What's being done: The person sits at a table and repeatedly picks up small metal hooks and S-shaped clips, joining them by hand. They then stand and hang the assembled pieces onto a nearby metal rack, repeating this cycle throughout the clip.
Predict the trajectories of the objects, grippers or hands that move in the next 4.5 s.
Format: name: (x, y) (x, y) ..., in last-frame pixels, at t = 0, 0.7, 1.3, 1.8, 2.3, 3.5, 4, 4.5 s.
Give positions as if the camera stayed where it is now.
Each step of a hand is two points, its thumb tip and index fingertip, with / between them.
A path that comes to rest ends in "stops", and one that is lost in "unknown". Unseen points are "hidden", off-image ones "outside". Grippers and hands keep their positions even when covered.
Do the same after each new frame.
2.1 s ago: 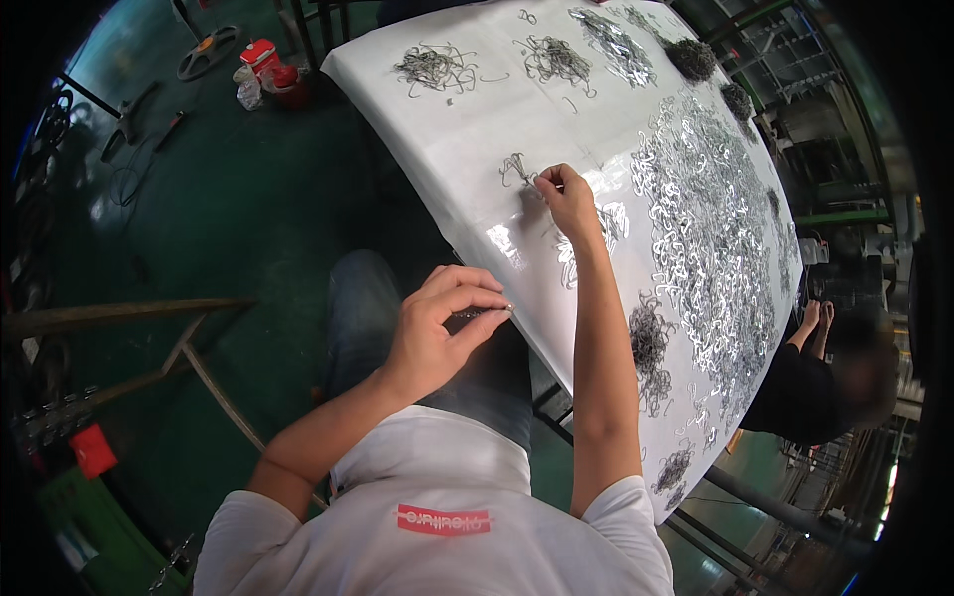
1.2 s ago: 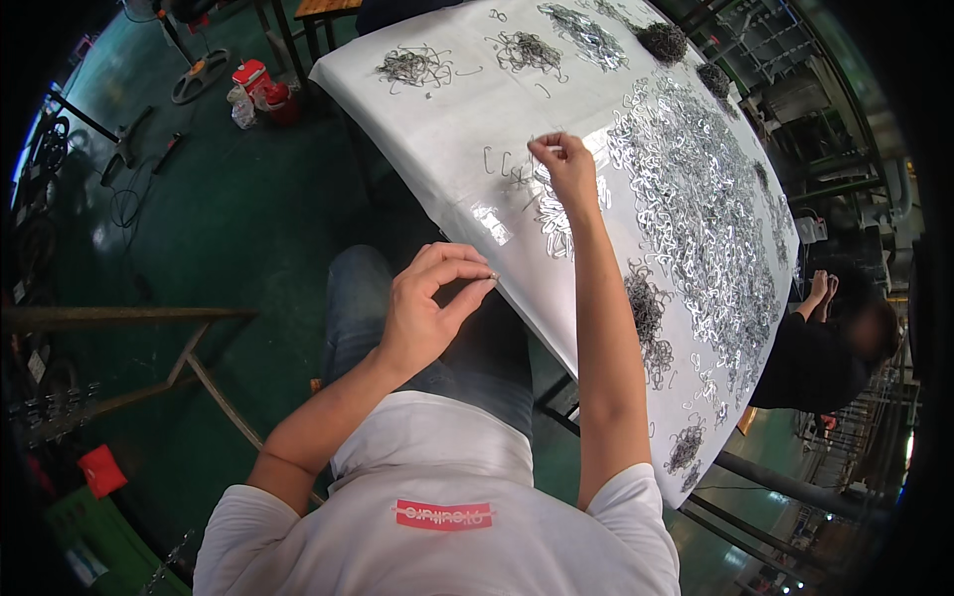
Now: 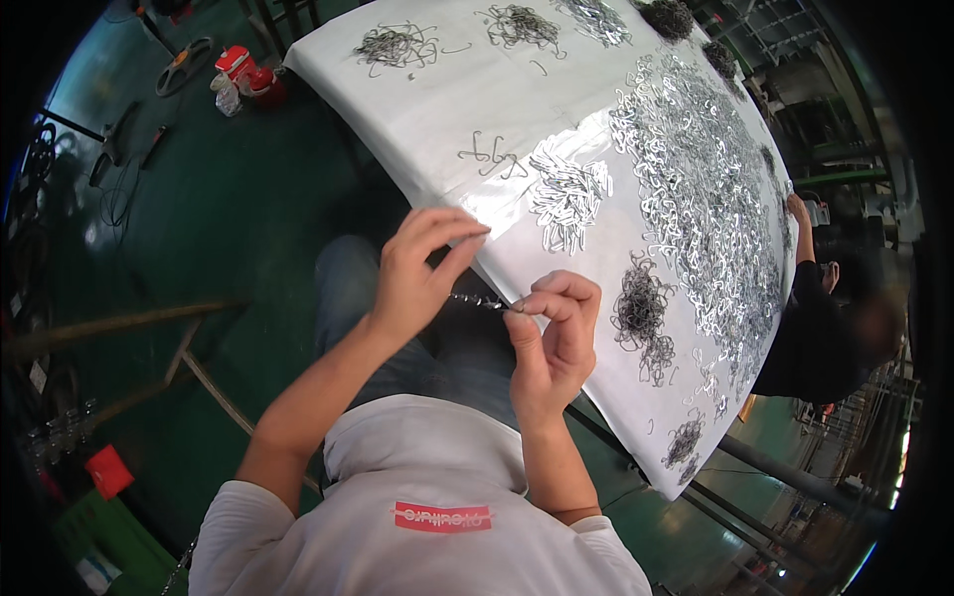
long chain of metal hooks and clips: (477, 301) (449, 323) (440, 314) (468, 289) (450, 267) (366, 210) (287, 96) (166, 201)
flat silver clip: hidden hidden (523, 171) (490, 278) (467, 265) (244, 158) hidden hidden
dark wire hook: hidden hidden hidden hidden hidden (239, 119) (82, 177) hidden
left hand: (474, 245)/(482, 233) (547, 199)/(542, 187) (523, 188)/(524, 183) (474, 278)/(478, 265) (454, 279)/(456, 261) (242, 174)/(234, 162) (125, 253)/(112, 249) (323, 420)/(320, 418)
right hand: (503, 309)/(517, 307) (491, 331)/(504, 326) (488, 328)/(499, 323) (475, 302)/(488, 297) (492, 256)/(501, 238) (243, 125)/(246, 129) (85, 178)/(83, 172) unknown

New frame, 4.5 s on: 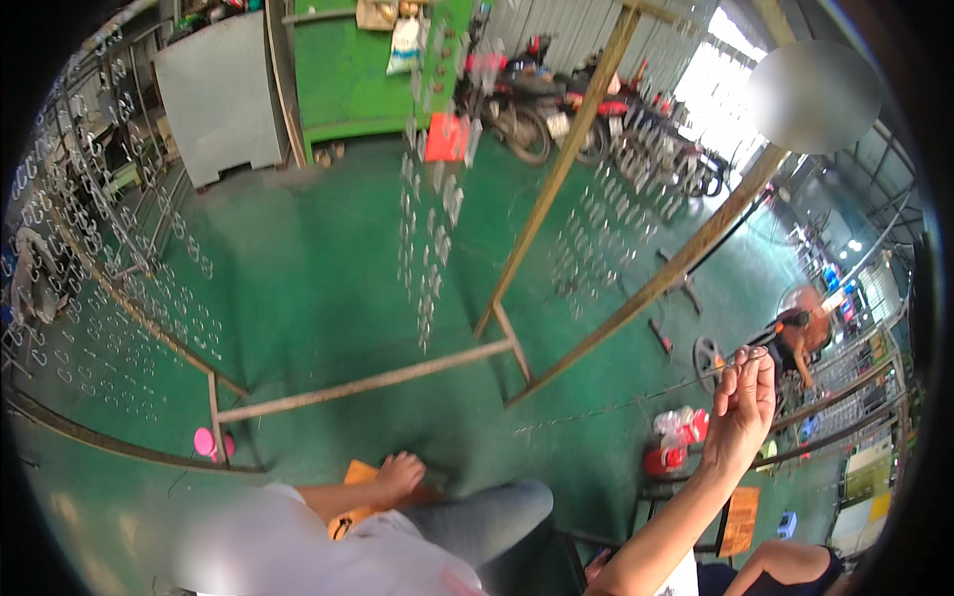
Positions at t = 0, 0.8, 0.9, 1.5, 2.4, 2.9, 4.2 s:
long chain of metal hooks and clips: (634, 399) (627, 181) (626, 181) (665, 158) (678, 188) (540, 288) (540, 288)
left hand: (422, 477)/(421, 472) (413, 504)/(416, 483) (413, 505)/(416, 484) (418, 505)/(420, 485) (419, 503)/(419, 484) (405, 486)/(408, 469) (399, 396)/(404, 383)
right hand: (753, 358)/(750, 349) (679, 15)/outside (666, 4)/outside outside unknown

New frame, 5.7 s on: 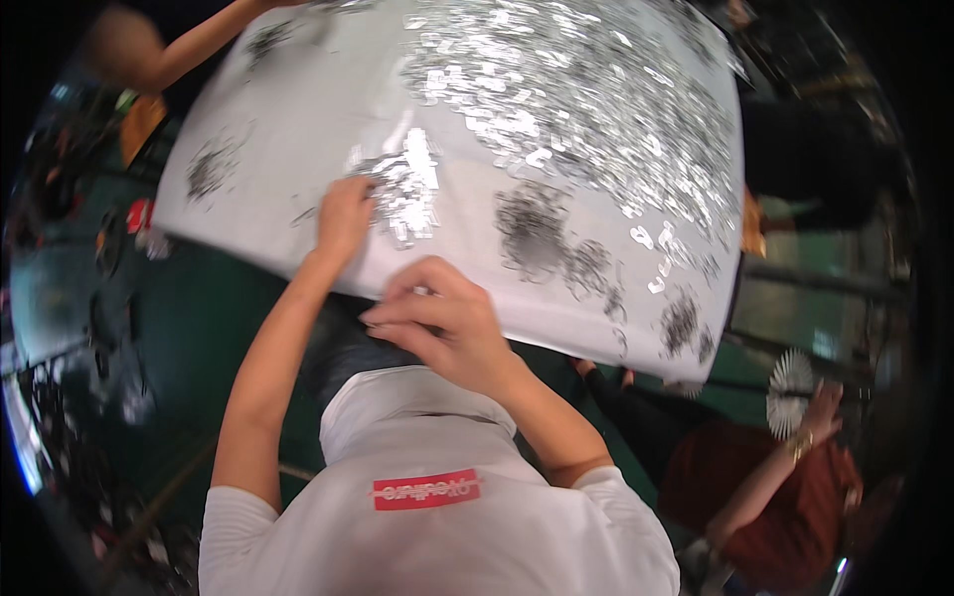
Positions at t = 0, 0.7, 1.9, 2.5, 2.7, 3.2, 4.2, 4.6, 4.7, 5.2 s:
short chain of metal hooks and clips: hidden (358, 216) (249, 190) (281, 211) (302, 206) (342, 215) (365, 346) (358, 332) (350, 332) (344, 332)
flat silver clip: (373, 186) (358, 177) (241, 166) (273, 179) hidden hidden hidden hidden hidden hidden
dark wire hook: hidden hidden (358, 192) (282, 155) (306, 145) (350, 182) hidden hidden hidden hidden
flat silver clip: hidden hidden hidden hidden hidden (378, 187) (354, 330) (351, 329) stops
left hand: (369, 202)/(371, 189) (348, 172)/(356, 162) (238, 169)/(242, 159) (271, 192)/(272, 171) (299, 185)/(289, 154) (372, 195)/(373, 188) (349, 338)/(350, 327) (349, 339)/(344, 329) stops
right hand: (386, 333)/(374, 317) (360, 222)/(362, 210) (363, 188)/(369, 180) (280, 171)/(296, 149) (304, 156)/(325, 136) (348, 204)/(377, 167) (372, 352)/(379, 343) (369, 334)/(372, 321) (381, 287)/(379, 280) (357, 189)/(355, 180)

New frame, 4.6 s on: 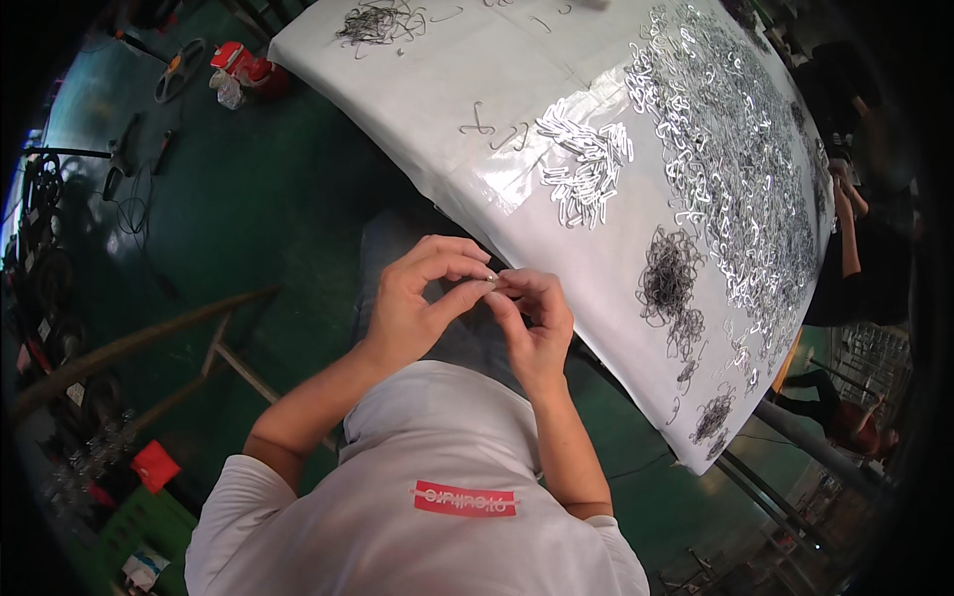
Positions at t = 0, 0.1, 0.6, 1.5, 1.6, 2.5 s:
short chain of metal hooks and clips: (490, 282) (480, 278) (472, 274) (499, 284) (503, 283) (510, 295)
dark wire hook: (522, 136) (522, 136) (525, 137) (533, 288) (539, 294) (531, 298)
left hand: (480, 285)/(484, 271) (470, 285)/(473, 273) (466, 282)/(469, 272) (502, 288)/(505, 273) (494, 240)/(498, 226) (528, 264)/(528, 255)
right hand: (496, 290)/(508, 279) (528, 248)/(528, 240) (531, 139)/(532, 129) (526, 285)/(529, 281) (526, 296)/(529, 291) (521, 299)/(525, 294)

